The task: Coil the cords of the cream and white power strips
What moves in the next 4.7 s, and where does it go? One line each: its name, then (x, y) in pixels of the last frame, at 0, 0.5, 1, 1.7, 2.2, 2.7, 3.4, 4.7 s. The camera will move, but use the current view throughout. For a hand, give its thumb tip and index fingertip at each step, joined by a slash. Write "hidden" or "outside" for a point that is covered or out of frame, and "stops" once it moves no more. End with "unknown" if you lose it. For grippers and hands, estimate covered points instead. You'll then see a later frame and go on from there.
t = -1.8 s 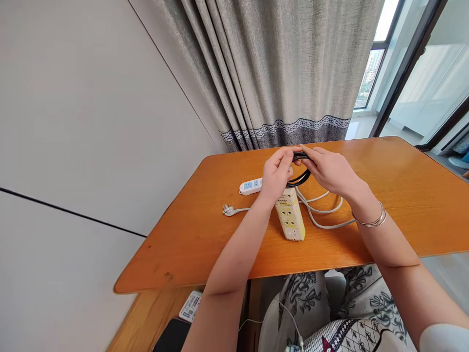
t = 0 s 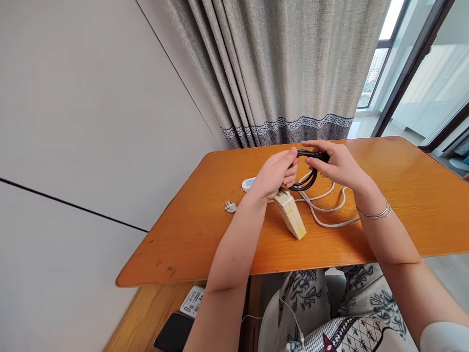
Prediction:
cream power strip with black cord: (291, 213) (284, 197) (289, 175) (309, 163) (318, 160) (323, 160) (310, 157) (321, 150)
left hand: (302, 141)/(294, 165) (261, 120)/(268, 148) (247, 121)/(253, 146) (272, 132)/(271, 154) (282, 139)/(286, 157) (296, 158)/(300, 170) (290, 151)/(299, 159) (302, 163)/(303, 154)

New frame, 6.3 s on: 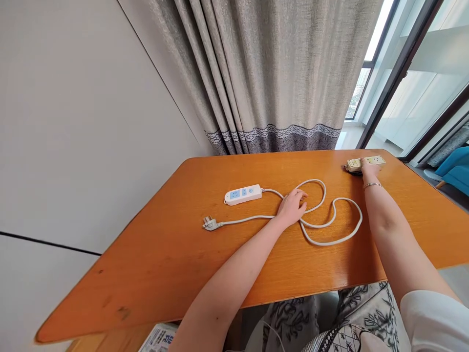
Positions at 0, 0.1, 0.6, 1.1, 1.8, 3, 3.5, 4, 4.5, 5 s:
white power strip with blue sockets and white cord: (243, 195) (243, 195) (243, 195) (243, 195) (251, 195) (255, 201) (277, 190) (282, 214) (271, 209) (279, 228)
left hand: (304, 203)/(308, 198) (304, 203)/(308, 198) (305, 203)/(308, 202) (305, 203)/(309, 203) (268, 177)/(271, 177) (225, 140)/(224, 156) (253, 139)/(258, 156) (294, 172)/(290, 178) (288, 166)/(283, 176) (302, 175)/(293, 193)

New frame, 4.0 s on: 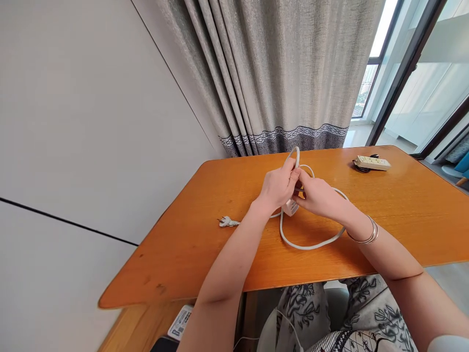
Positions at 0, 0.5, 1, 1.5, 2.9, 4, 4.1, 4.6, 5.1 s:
white power strip with blue sockets and white cord: (290, 206) (281, 200) (288, 216) (291, 206) (286, 192) (301, 215) (300, 217) (296, 225) (296, 228)
left hand: (301, 167)/(298, 173) (294, 161)/(291, 170) (307, 168)/(300, 186) (252, 136)/(257, 162) (246, 140)/(271, 148) (299, 163)/(304, 180) (299, 162)/(300, 182) (306, 176)/(298, 193) (307, 173)/(299, 193)
right hand: (296, 193)/(293, 180) (304, 171)/(305, 164) (301, 174)/(305, 179) (319, 159)/(308, 158) (299, 194)/(285, 173) (303, 171)/(294, 156) (303, 169)/(293, 157) (309, 175)/(302, 184) (315, 169)/(301, 185)

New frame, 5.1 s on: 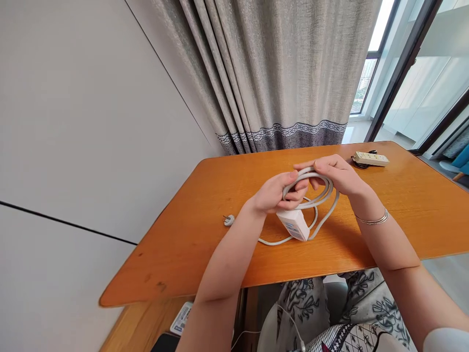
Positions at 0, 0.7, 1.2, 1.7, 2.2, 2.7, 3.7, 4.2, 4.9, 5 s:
white power strip with blue sockets and white cord: (294, 224) (281, 188) (274, 179) (277, 190) (280, 203) (285, 219) (299, 225) (298, 206) (253, 172) (256, 176)
left hand: (305, 169)/(296, 190) (214, 125)/(238, 149) (203, 127)/(243, 146) (271, 148)/(275, 147) (272, 147)/(270, 156) (293, 168)/(292, 185) (282, 151)/(286, 177) (252, 139)/(266, 161) (220, 136)/(237, 143) (236, 139)/(246, 145)
right hand: (312, 165)/(299, 181) (299, 182)/(290, 159) (300, 181)/(287, 165) (286, 203)/(273, 183) (299, 173)/(289, 174) (305, 161)/(291, 156) (316, 139)/(315, 182) (299, 158)/(297, 173) (288, 190)/(281, 184) (284, 199)/(275, 193)

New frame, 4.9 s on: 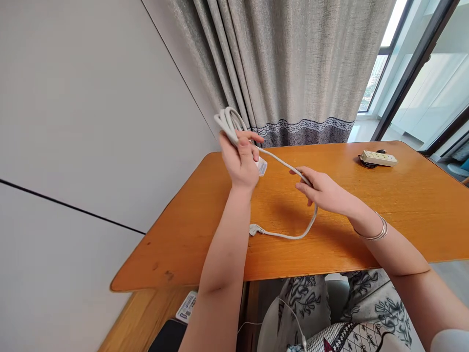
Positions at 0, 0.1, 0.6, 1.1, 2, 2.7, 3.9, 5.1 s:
white power strip with blue sockets and white cord: (261, 166) (264, 171) (286, 202) (296, 214) (297, 195) hidden (305, 210) (306, 159)
left hand: (230, 129)/(246, 137) (245, 133)/(255, 139) (307, 164)/(303, 176) (310, 178)/(307, 189) (241, 127)/(261, 145) (292, 144)/(293, 145) (285, 136)/(298, 159) (280, 139)/(289, 148)
right hand: (296, 186)/(288, 180) (291, 195)/(282, 189) (317, 171)/(315, 166) (319, 161)/(316, 172) (307, 167)/(300, 158) (302, 187)/(293, 188) (330, 133)/(311, 157) (308, 159)/(314, 129)

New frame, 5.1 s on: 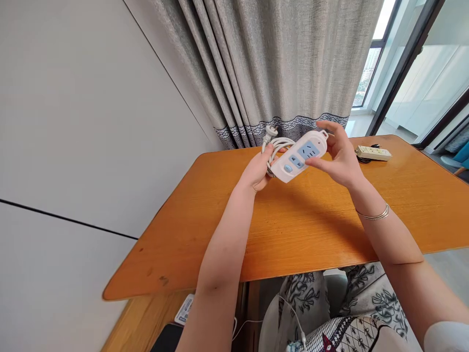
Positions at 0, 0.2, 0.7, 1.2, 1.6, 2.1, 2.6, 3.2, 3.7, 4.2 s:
white power strip with blue sockets and white cord: (299, 156) (299, 155) (299, 160) (300, 153) (300, 152) (300, 153) (295, 158) (297, 161) (312, 167) (309, 169)
left hand: (271, 137)/(281, 146) (278, 142)/(291, 145) (278, 145)/(293, 153) (293, 171)/(273, 148) (290, 166)/(272, 144) (278, 158)/(278, 146) (272, 154)/(277, 150) (277, 153)/(279, 150) (286, 157)/(295, 160) (281, 168)/(291, 171)
right hand: (301, 156)/(306, 125) (305, 143)/(308, 124) (304, 154)/(308, 136) (304, 150)/(317, 143) (305, 146)/(312, 146) (303, 150)/(310, 146) (300, 157)/(304, 153) (302, 159)/(306, 155) (316, 165)/(322, 162) (314, 170)/(321, 170)

